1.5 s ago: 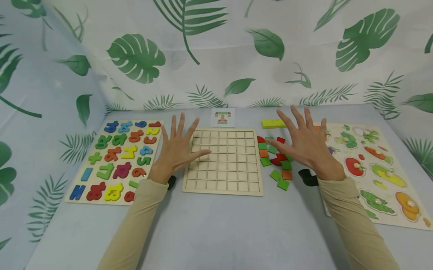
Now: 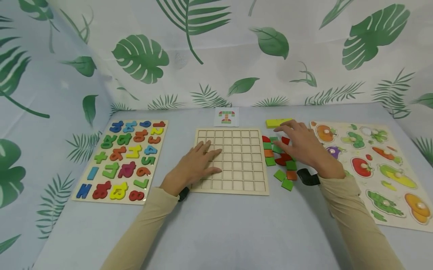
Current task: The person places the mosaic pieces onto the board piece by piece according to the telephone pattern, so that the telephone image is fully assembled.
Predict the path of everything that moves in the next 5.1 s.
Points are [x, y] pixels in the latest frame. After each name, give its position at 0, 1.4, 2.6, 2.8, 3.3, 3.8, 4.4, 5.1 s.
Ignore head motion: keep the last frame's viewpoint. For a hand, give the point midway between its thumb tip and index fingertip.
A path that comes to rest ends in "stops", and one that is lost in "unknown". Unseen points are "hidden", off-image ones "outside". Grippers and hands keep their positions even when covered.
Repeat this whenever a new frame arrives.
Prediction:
red quarter-circle tile: [266, 140] [266, 140] [266, 137] [267, 139] [267, 134] [253, 133] [247, 139] [245, 140]
left hand: [229, 159] [216, 153] stops
right hand: [281, 137] [270, 139] [270, 138] [271, 139] [274, 135] [260, 134] [254, 138] [252, 139]

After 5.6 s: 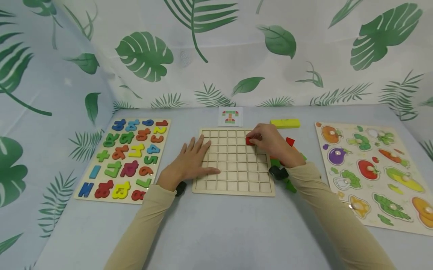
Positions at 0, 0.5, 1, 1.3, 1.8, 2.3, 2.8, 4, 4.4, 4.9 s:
green square tile: [282, 150] [282, 150] [282, 150] [282, 150] [282, 150] [282, 150] [281, 149] [281, 148] [281, 148] [269, 137]
right hand: [255, 140] [255, 140] [255, 141] [259, 138] [290, 133] [293, 147] [287, 152] [286, 149] [287, 149] [275, 137]

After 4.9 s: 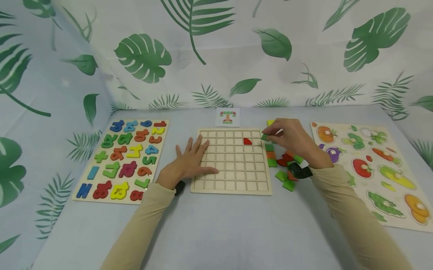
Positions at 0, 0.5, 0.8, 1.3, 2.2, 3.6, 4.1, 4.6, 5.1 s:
green square tile: [266, 137] [243, 135] [240, 139] stops
right hand: [272, 137] [251, 135] [248, 138] [245, 139] [244, 139] [263, 138] [282, 138] [279, 141] [280, 141]

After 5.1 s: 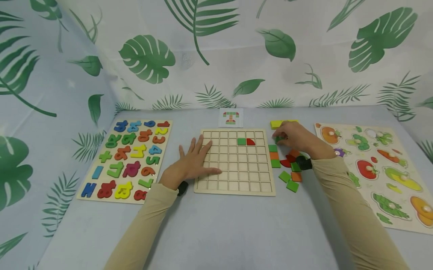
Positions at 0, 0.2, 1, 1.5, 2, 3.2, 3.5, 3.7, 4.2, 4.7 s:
green square tile: [278, 140] [278, 139] [282, 140] [255, 129] [237, 137] [232, 141] stops
right hand: [283, 142] [284, 142] [287, 140] [262, 130] [243, 136] [238, 140] stops

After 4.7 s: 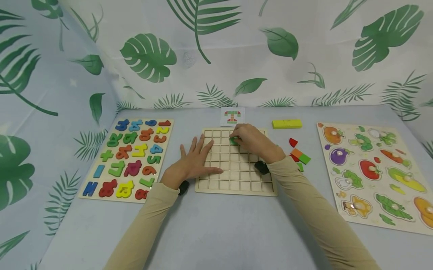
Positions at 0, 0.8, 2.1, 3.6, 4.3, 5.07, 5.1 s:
green square tile: hidden hidden [274, 146] [277, 147] [242, 130] [226, 140] [226, 140]
right hand: [239, 140] [249, 140] [278, 147] [283, 147] [248, 131] [231, 139] [231, 139]

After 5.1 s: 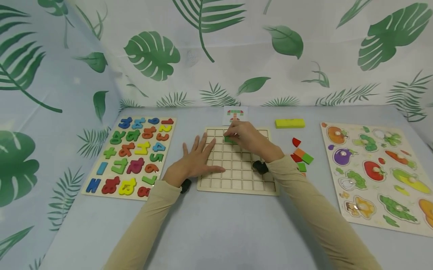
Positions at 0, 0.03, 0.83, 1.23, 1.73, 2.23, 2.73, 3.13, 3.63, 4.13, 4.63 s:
right hand: [233, 138] [233, 139] [233, 139] [233, 139] [233, 140] [233, 140] [232, 141] [252, 135] [294, 136] [298, 142] [300, 142]

